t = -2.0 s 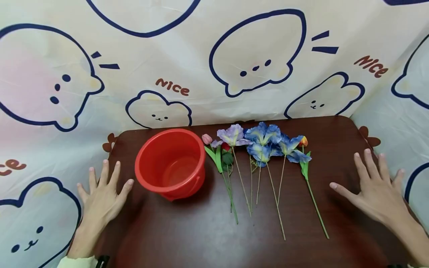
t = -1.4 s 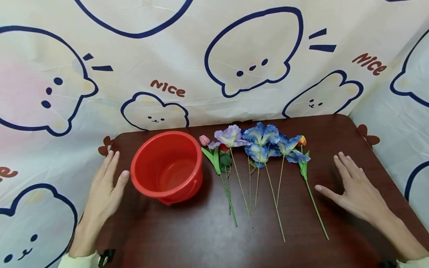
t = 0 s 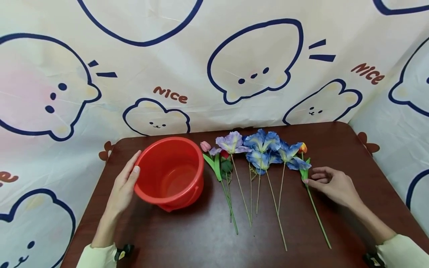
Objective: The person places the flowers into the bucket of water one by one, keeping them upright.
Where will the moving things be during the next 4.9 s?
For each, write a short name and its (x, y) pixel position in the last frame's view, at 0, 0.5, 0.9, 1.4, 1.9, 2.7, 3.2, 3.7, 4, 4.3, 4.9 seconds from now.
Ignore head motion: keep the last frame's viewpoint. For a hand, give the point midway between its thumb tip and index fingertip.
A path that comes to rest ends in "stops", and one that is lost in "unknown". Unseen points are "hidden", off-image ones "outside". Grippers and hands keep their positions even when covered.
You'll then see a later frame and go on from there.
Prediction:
yellow-orange tulip: (305, 179) (305, 180) (306, 180) (326, 176) (338, 160) (301, 120) (279, 110) (257, 104) (246, 102) (233, 101) (210, 109)
right hand: (304, 176) (300, 178) (303, 181) (322, 175) (331, 156) (297, 117) (274, 105) (254, 99) (244, 96) (230, 97) (205, 107)

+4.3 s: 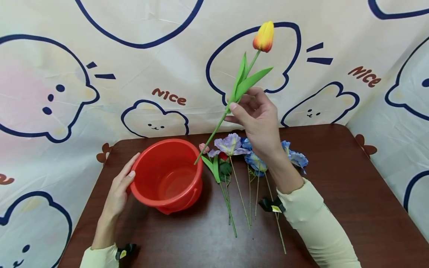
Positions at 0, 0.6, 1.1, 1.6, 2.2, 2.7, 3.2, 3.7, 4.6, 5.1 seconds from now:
yellow-orange tulip: (232, 103) (209, 111) (194, 126) (191, 132) (187, 136) (186, 138) (183, 155) stops
right hand: (229, 99) (204, 109) (189, 123) (186, 131) (182, 133) (182, 136) (189, 139) (233, 148) (287, 170) (287, 174)

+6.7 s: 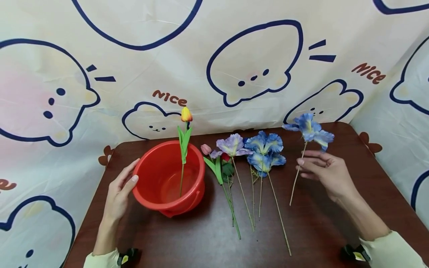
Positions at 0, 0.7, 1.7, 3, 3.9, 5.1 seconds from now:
blue iris flower: (308, 136) (304, 103) (244, 90) (194, 111) (188, 125) (175, 146)
right hand: (296, 157) (289, 128) (236, 120) (188, 133) (183, 141) (221, 137)

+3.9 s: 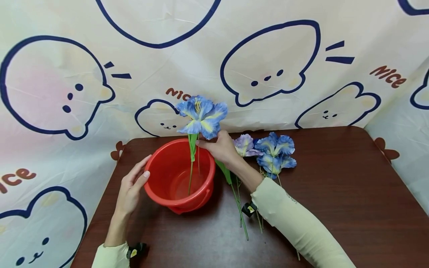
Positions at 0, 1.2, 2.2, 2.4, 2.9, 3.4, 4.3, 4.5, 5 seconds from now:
blue iris flower: (200, 124) (186, 144) stops
blue iris flower: (275, 148) (275, 148) (275, 148) (275, 148) (275, 148) (277, 146) (282, 134) (279, 124) (260, 93)
right hand: (194, 140) (232, 137) (282, 154) (280, 159) (274, 165) (269, 165) (271, 165) (267, 156) (244, 134)

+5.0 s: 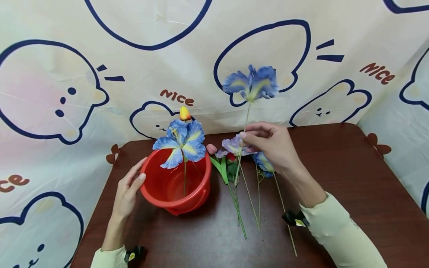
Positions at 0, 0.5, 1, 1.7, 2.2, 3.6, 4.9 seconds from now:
blue iris flower: (251, 92) (214, 87) (197, 100) (188, 113) (190, 113) (214, 143) (214, 143)
right hand: (238, 133) (203, 132) (190, 143) (186, 151) (188, 151) (275, 165) (276, 181)

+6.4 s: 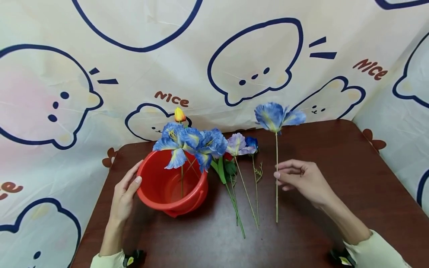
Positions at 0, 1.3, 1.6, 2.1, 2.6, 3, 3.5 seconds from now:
blue iris flower: (276, 125) (221, 87) (213, 83) (206, 75) (195, 77) (202, 68) (197, 90)
right hand: (271, 171) (207, 139) (201, 133) (194, 126) (185, 126) (191, 123) (189, 145)

